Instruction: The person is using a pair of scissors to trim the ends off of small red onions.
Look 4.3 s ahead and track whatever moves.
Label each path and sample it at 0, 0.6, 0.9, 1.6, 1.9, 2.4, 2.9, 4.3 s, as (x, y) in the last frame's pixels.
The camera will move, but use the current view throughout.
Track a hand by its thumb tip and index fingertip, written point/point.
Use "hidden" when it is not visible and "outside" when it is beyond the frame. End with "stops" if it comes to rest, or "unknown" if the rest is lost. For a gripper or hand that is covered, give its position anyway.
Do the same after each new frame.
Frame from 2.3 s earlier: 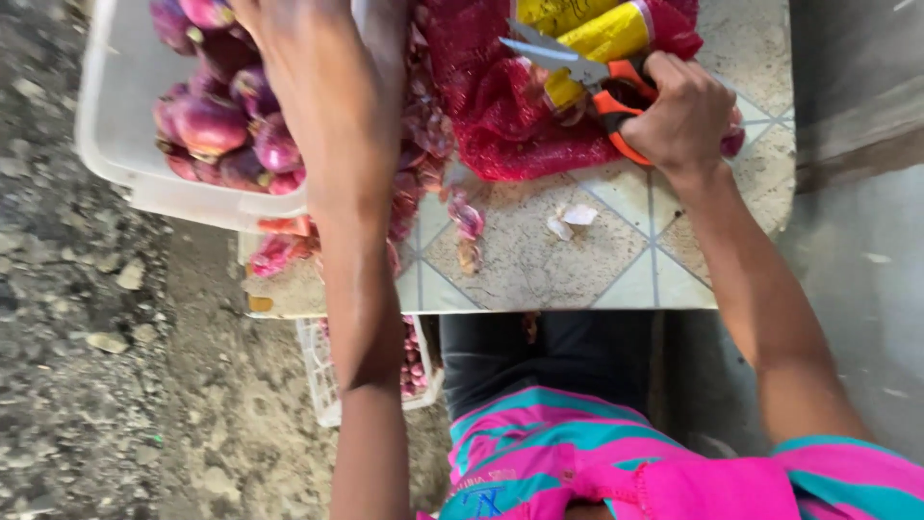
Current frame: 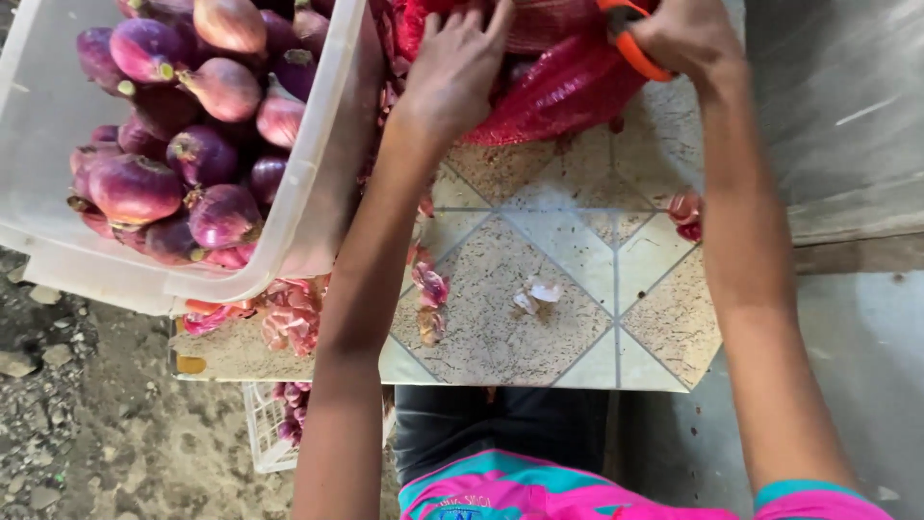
orange-handled scissors: (628, 29) (666, 41) (635, 63) (712, 63) (613, 114) (591, 133) (593, 132) (603, 141)
red mesh sack with yellow label: (531, 65) (536, 64) (528, 61) (547, 113) (534, 113) stops
small red onion: hidden hidden hidden hidden (528, 76) (514, 72) (517, 84) (517, 91)
left hand: (452, 84)/outside (467, 62)/(491, 40) (472, 75)/(487, 53) unknown
right hand: (636, 25)/(651, 21) (622, 30)/(673, 25) (583, 88)/(649, 79) (666, 43)/(696, 56) (578, 132)/(613, 137) (564, 172)/(606, 136) (566, 170)/(617, 137) (573, 170)/(635, 154)

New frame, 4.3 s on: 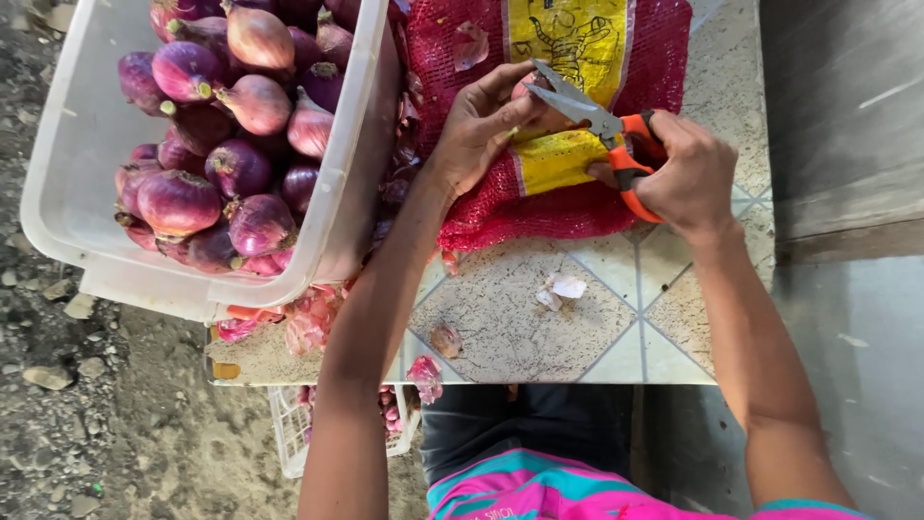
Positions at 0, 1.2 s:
orange-handled scissors: (615, 140) (629, 174)
left hand: (529, 106)/(537, 65) (514, 114)/(494, 57)
right hand: (586, 170)/(648, 151) (712, 158)/(755, 112)

